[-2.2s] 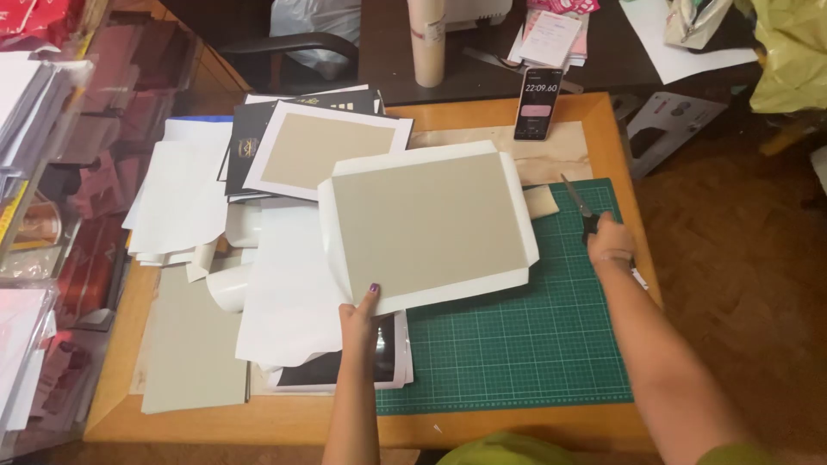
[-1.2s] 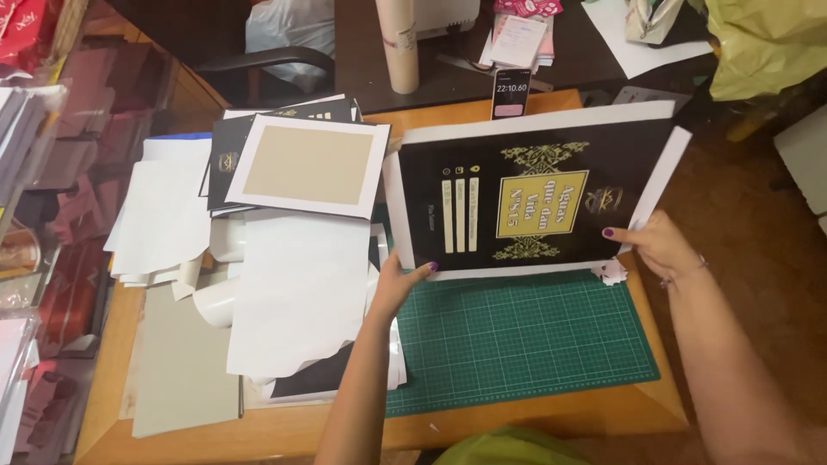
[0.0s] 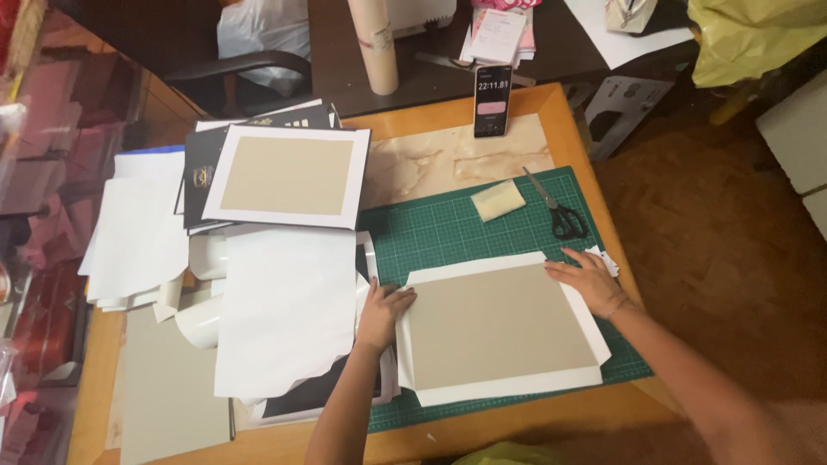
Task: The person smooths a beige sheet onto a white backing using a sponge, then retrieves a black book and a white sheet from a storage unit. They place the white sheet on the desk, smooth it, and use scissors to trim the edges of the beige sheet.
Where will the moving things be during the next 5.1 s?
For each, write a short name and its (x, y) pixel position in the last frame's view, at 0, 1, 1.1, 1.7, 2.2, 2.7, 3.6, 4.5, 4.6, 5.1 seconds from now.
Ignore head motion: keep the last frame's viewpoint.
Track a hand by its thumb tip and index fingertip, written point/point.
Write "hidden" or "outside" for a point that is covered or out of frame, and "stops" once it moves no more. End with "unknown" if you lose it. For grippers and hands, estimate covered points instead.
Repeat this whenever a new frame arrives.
grey board with black printed cover and white flaps: (499, 327) (506, 284) (505, 298) (490, 308) (493, 298) stops
pale yellow sponge pad: (498, 200) (498, 200) (498, 200) (498, 200) (498, 200) (492, 205) (423, 249) (420, 249) (429, 247) (487, 236)
left hand: (410, 305)/(417, 296) (408, 281)/(414, 277) (404, 281)/(413, 268) (447, 298)/(459, 281) (502, 315)/(495, 279) (506, 326)/(494, 278) stops
right hand: (568, 282)/(546, 271) (568, 260)/(549, 251) (569, 252)/(552, 241) (552, 248)/(532, 238) (551, 222)/(555, 207) (497, 215)/(479, 189) (419, 258)/(425, 254) (419, 256)/(422, 253) (429, 255)/(435, 253) (484, 242)/(484, 237)

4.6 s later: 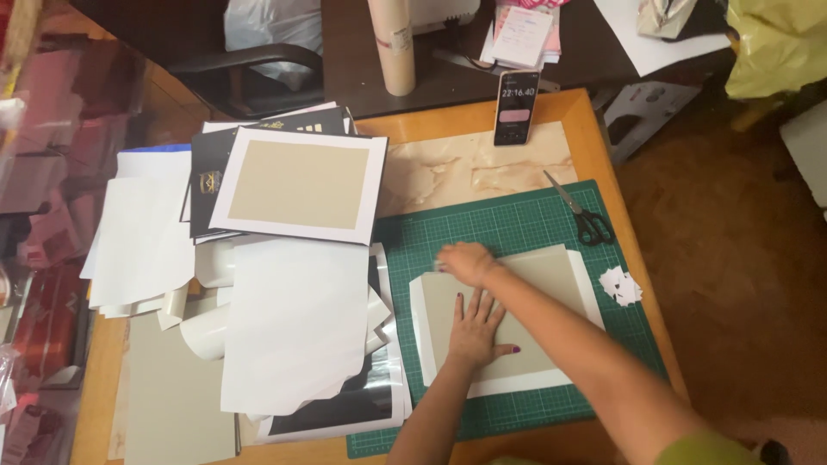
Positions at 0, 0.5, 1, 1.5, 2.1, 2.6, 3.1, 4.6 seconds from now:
pale yellow sponge pad: (442, 264) (503, 253) (480, 271) (488, 278) (460, 282) (442, 268) (434, 268) (523, 263)
right hand: (441, 269)/(447, 267) (498, 257)/(498, 251) (489, 285)/(476, 270) (494, 281)/(483, 279) (472, 289)/(460, 285) (445, 281)/(429, 266) (441, 275)/(427, 264) (531, 273)/(510, 262)

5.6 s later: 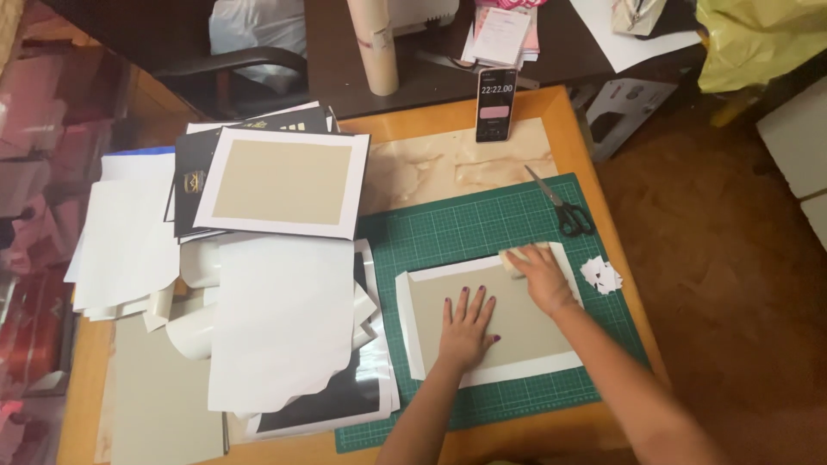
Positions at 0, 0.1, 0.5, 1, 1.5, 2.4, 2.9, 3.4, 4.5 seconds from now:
grey board with black printed cover and white flaps: (490, 314) (490, 314) (489, 316) (490, 317) (494, 317) (491, 315) (493, 317) (493, 318) (508, 214)
pale yellow sponge pad: (514, 260) (517, 277) (490, 261) (525, 265) (439, 277) (515, 273) (457, 257) (456, 217) hidden
left hand: (498, 336)/(494, 298) (498, 336)/(494, 297) (499, 337)/(494, 300) (498, 336)/(494, 300) (499, 337)/(492, 309) (498, 337)/(494, 300) (500, 338)/(489, 316) (491, 356)/(494, 308) (506, 350)/(502, 291)
right hand: (526, 269)/(506, 256) (528, 283)/(505, 270) (500, 271)/(483, 266) (533, 265)/(520, 265) (448, 290)/(432, 284) (516, 289)/(502, 269) (464, 266)/(461, 260) (464, 238)/(446, 220) (563, 190)/(569, 167)

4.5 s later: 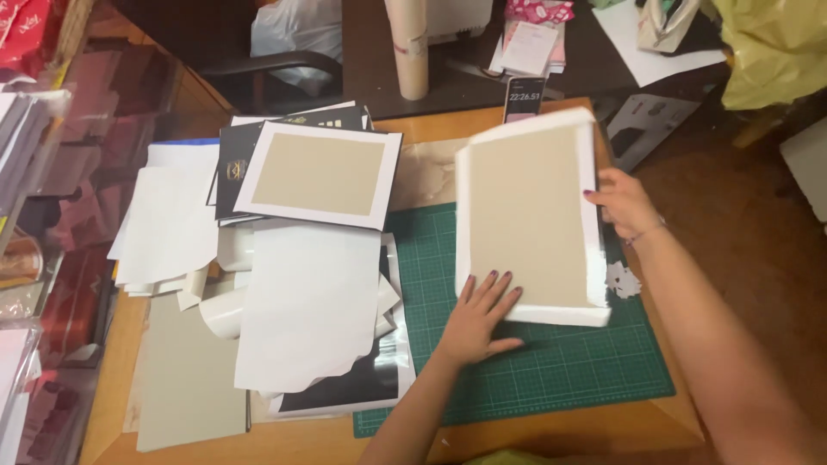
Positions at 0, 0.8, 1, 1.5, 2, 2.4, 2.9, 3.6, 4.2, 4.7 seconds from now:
grey board with black printed cover and white flaps: (530, 217) (514, 263) (508, 290) (515, 331) (513, 266) (523, 288) (505, 309) stops
pale yellow sponge pad: hidden hidden (481, 219) (481, 219) (481, 219) (481, 219) (481, 219) (478, 229) (441, 258) (474, 251)
left hand: (525, 346)/(523, 289) (432, 278)/(428, 278) (438, 298)/(437, 290) (430, 322)/(436, 306) (430, 290)/(424, 282) (435, 288)/(439, 282) (456, 297)/(464, 282) (518, 328)/(517, 296) (518, 328)/(508, 307) (519, 328)/(517, 298)
right hand: (584, 197)/(591, 175) (593, 283)/(582, 271) (602, 276)/(599, 267) (591, 302)/(566, 289) (578, 281)/(584, 266) (595, 264)/(578, 251) (554, 257)/(537, 250) (481, 238)/(468, 216) (445, 263)/(441, 264) (472, 255)/(476, 257)

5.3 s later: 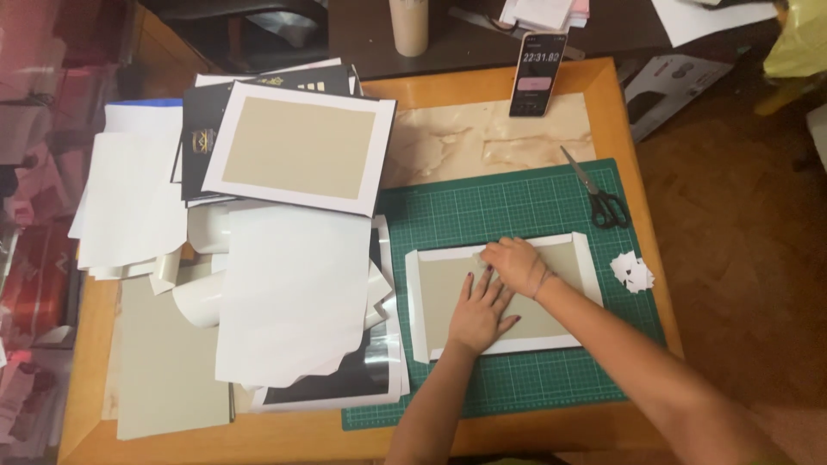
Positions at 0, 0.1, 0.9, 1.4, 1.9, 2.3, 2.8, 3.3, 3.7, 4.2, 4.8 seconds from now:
pale yellow sponge pad: (488, 257) (488, 251) (459, 257) (446, 263) (445, 274) (453, 265) (483, 243) (466, 263) (462, 268) (492, 257) (529, 239)
right hand: (489, 267)/(489, 264) (486, 259)/(488, 257) (446, 270)/(437, 260) (439, 277)/(425, 267) (441, 280)/(432, 274) (460, 276)/(445, 271) (483, 262)/(474, 261) (461, 268)/(455, 265) (455, 271)/(457, 273) (503, 273)/(480, 254) (536, 245)/(517, 233)

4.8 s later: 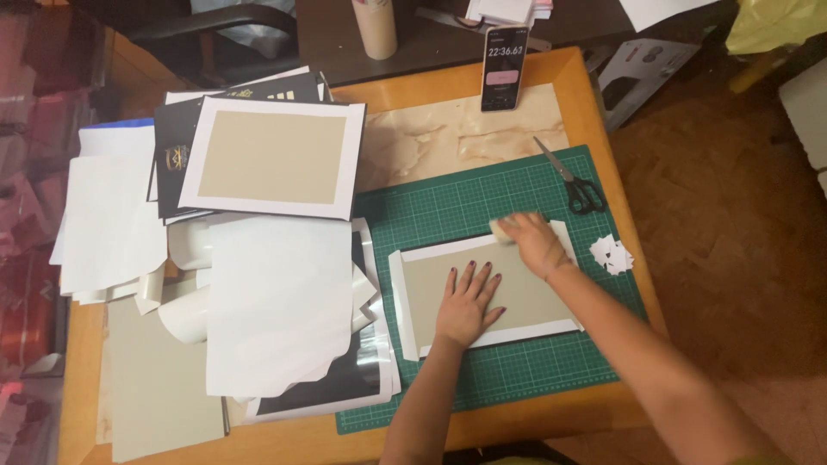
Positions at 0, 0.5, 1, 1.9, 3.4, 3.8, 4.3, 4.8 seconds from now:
grey board with black printed cover and white flaps: (486, 289) (483, 289) (485, 290) (486, 290) (503, 261) (491, 324) (503, 330) (486, 195)
pale yellow sponge pad: (507, 229) (514, 230) (507, 229) (514, 261) (511, 197) (511, 197) (511, 197) hidden
left hand: (504, 309)/(501, 275) (502, 308)/(498, 275) (502, 308)/(498, 275) (502, 310)/(498, 276) (430, 293)/(438, 257) (418, 280)/(426, 257) (425, 282)/(434, 269) (427, 251)/(417, 254)
right hand: (518, 235)/(499, 225) (520, 236)/(500, 224) (522, 231)/(499, 222) (524, 267)/(502, 254) (532, 217)/(530, 209) (529, 276)/(527, 272) (534, 259)/(516, 248) (514, 236)/(523, 229)

